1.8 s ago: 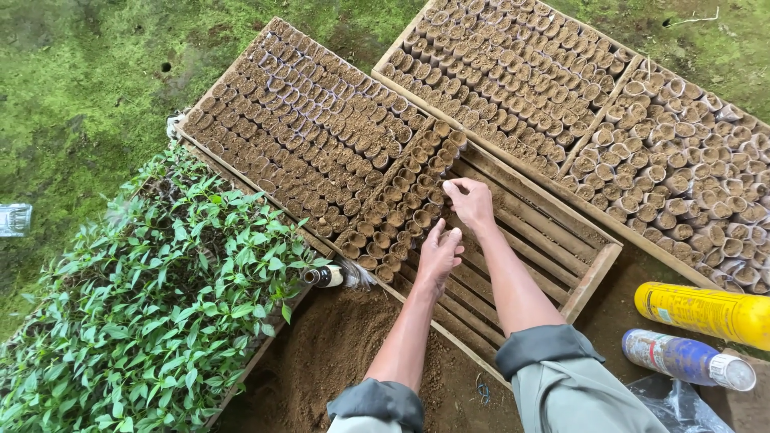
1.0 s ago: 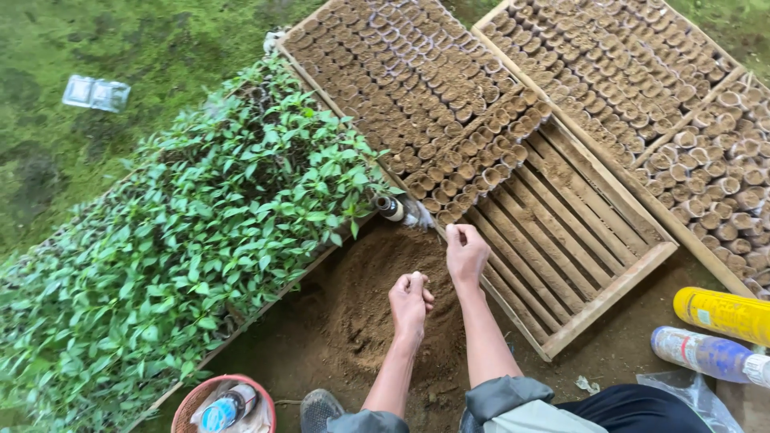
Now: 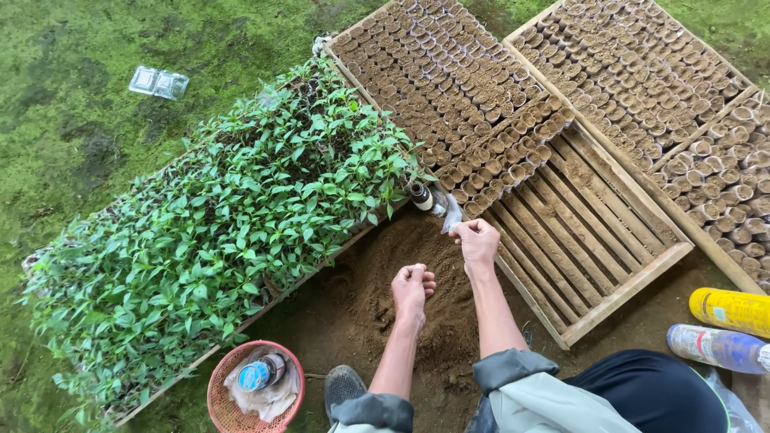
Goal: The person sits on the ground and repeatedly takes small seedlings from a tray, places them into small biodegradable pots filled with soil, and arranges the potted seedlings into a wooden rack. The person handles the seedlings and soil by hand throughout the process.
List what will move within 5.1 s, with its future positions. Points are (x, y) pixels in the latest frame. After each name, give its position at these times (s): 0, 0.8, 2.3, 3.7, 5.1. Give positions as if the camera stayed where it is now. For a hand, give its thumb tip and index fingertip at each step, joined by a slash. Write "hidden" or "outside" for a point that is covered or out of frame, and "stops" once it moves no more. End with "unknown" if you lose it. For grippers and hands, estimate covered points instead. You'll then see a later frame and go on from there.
small translucent seedling bag: (452, 216) (433, 270) (397, 282) (417, 279) (392, 285)
left hand: (420, 267)/(423, 269) (443, 289)/(416, 262) (405, 289)/(399, 270) (416, 297)/(410, 281) (388, 291)/(389, 289)
right hand: (456, 226)/(458, 228) (443, 268)/(454, 262) (412, 292)/(407, 287) (426, 282)/(424, 278) (407, 321)/(405, 309)

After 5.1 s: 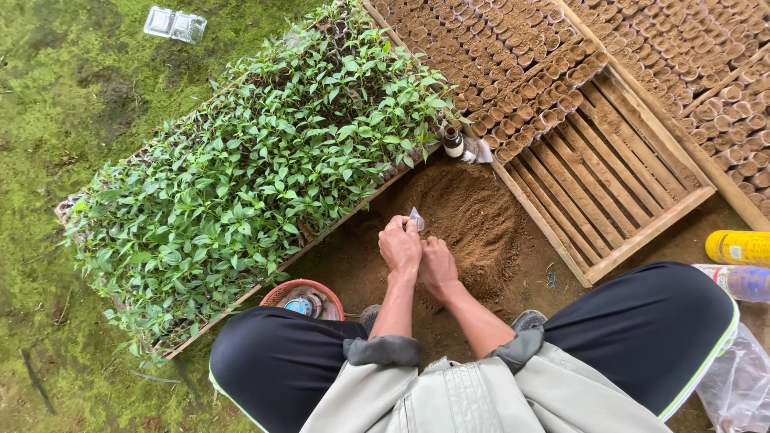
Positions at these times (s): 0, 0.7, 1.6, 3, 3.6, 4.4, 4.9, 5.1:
small translucent seedling bag: (416, 219) (428, 219) (433, 220) (434, 221) (423, 217) (429, 219) stops
left hand: (412, 224)/(413, 223) (426, 225)/(429, 225) (435, 225)/(439, 224) (421, 212)/(425, 208) (412, 210)/(420, 205) stops
right hand: (425, 261)/(423, 249) (438, 224)/(432, 215) (439, 223)/(444, 220) (448, 221)/(447, 215) (441, 258)/(442, 262) (432, 217)/(441, 217) (435, 215)/(442, 212) (446, 207)/(444, 203)

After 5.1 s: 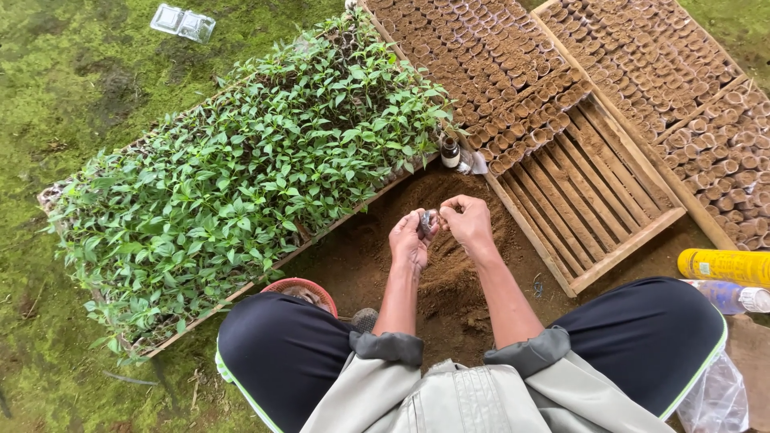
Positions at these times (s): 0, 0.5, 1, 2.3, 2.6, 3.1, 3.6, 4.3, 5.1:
small translucent seedling bag: (426, 224) (425, 224) (427, 224) (422, 222) (419, 215) (424, 214) (429, 211) stops
left hand: (412, 212)/(419, 211) (411, 212)/(419, 211) (412, 212)/(420, 212) (407, 211)/(417, 208) (407, 209)/(416, 204) (414, 208)/(423, 204) (422, 205)/(426, 199) (420, 202)/(425, 195) (422, 202)/(424, 193)
right hand: (443, 211)/(441, 207) (445, 213)/(438, 205) (447, 219)/(435, 208) (435, 223)/(440, 207) (411, 251)/(410, 231) (444, 242)/(445, 238) (458, 216)/(455, 213) (449, 197)/(444, 191) (448, 198)/(442, 192)

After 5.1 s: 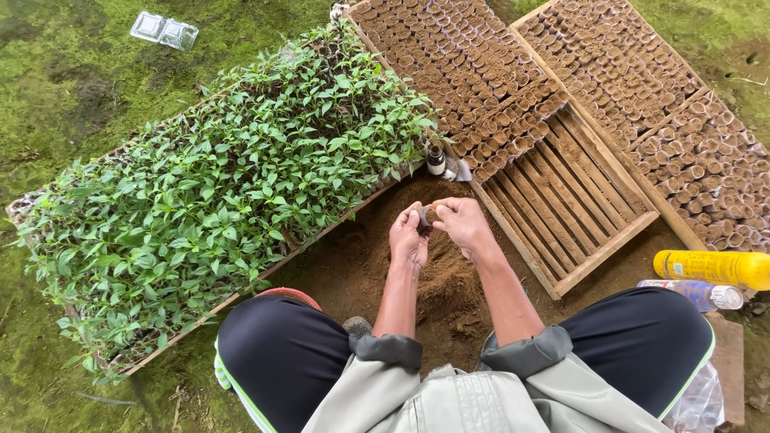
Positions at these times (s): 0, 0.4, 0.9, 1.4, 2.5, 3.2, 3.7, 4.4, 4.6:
small translucent seedling bag: (425, 218) (428, 216) (410, 216) (410, 214) (413, 215) (399, 213) (404, 212) (407, 198) (409, 191)
left hand: (413, 211)/(415, 202) (414, 210)/(419, 201) (397, 212)/(403, 207) (396, 207)/(402, 202) (399, 207)/(402, 199) (386, 207)/(390, 201) (389, 205)/(392, 198) (397, 188)/(402, 181) (400, 182)/(408, 176)
right hand: (440, 208)/(434, 201) (432, 214)/(439, 206) (415, 254)/(419, 241) (429, 241)/(426, 237) (423, 204)/(427, 197) (416, 270)/(420, 262) (418, 205)/(418, 194) (412, 186)/(421, 182) (416, 182)/(426, 178)

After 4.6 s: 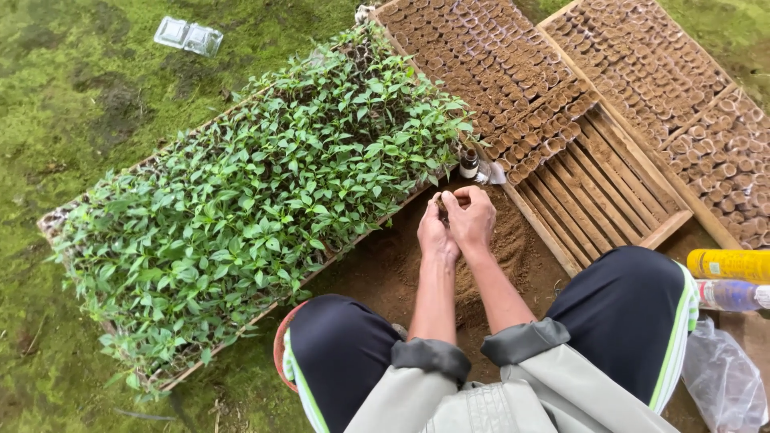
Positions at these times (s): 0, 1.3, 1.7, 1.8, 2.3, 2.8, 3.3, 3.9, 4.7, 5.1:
small translucent seedling bag: (443, 209) (588, 125) (573, 125) (573, 123) (578, 117) (578, 117) (578, 117) hidden hidden hidden
small translucent seedling bag: hidden hidden hidden hidden hidden hidden (492, 164) (484, 206) (476, 215) (482, 208)
left hand: (431, 199)/(438, 192) (578, 137)/(568, 135) (564, 142)/(556, 139) (561, 144)/(554, 142) (561, 150)/(555, 151) (480, 194)/(485, 193) (454, 202)/(458, 201) (457, 205)/(464, 215) (466, 219)/(452, 213) (469, 220)/(474, 204)
right hand: (447, 198)/(456, 193) (588, 127)/(588, 125) (565, 121)/(563, 119) (562, 121)/(562, 121) (580, 117)/(580, 120) (509, 161)/(512, 161) (495, 172)/(498, 174) (496, 202)/(492, 207) (481, 219)/(479, 221) (475, 208)/(477, 213)

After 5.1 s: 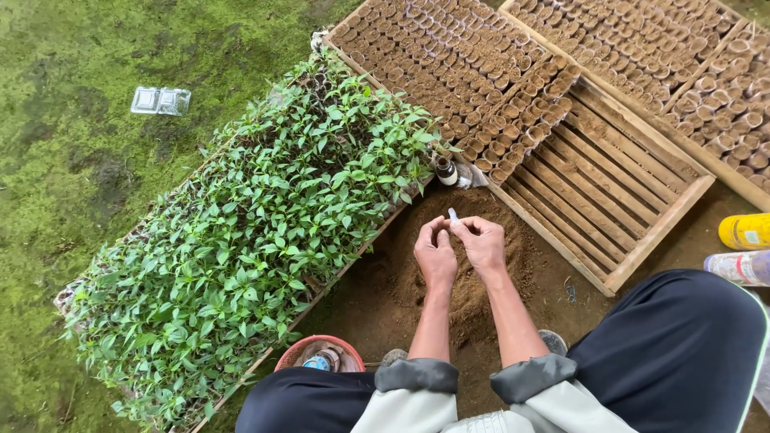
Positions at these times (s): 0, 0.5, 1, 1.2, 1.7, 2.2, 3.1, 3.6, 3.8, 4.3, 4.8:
small translucent seedling bag: (454, 219) (464, 215) (461, 212) (459, 217) (456, 220) (445, 222) (435, 230) (427, 237) (423, 236) (421, 236) (429, 233)
left hand: (443, 234)/(444, 217) (466, 231)/(465, 230) (462, 224)/(464, 226) (451, 227)/(454, 229) (453, 231)/(455, 230) (445, 234)/(432, 226) (433, 236)/(436, 234) (423, 245)/(424, 243) (421, 244)/(422, 242) (417, 242)/(418, 242) (429, 241)/(430, 243)
right hand: (447, 220)/(450, 224) (470, 210)/(470, 214) (461, 209)/(464, 216) (462, 211)/(465, 217) (457, 217)/(458, 220) (446, 220)/(449, 228) (439, 237)/(439, 237) (435, 252)/(441, 237) (416, 280)/(420, 255) (436, 261)/(434, 253) (440, 241)/(436, 230)

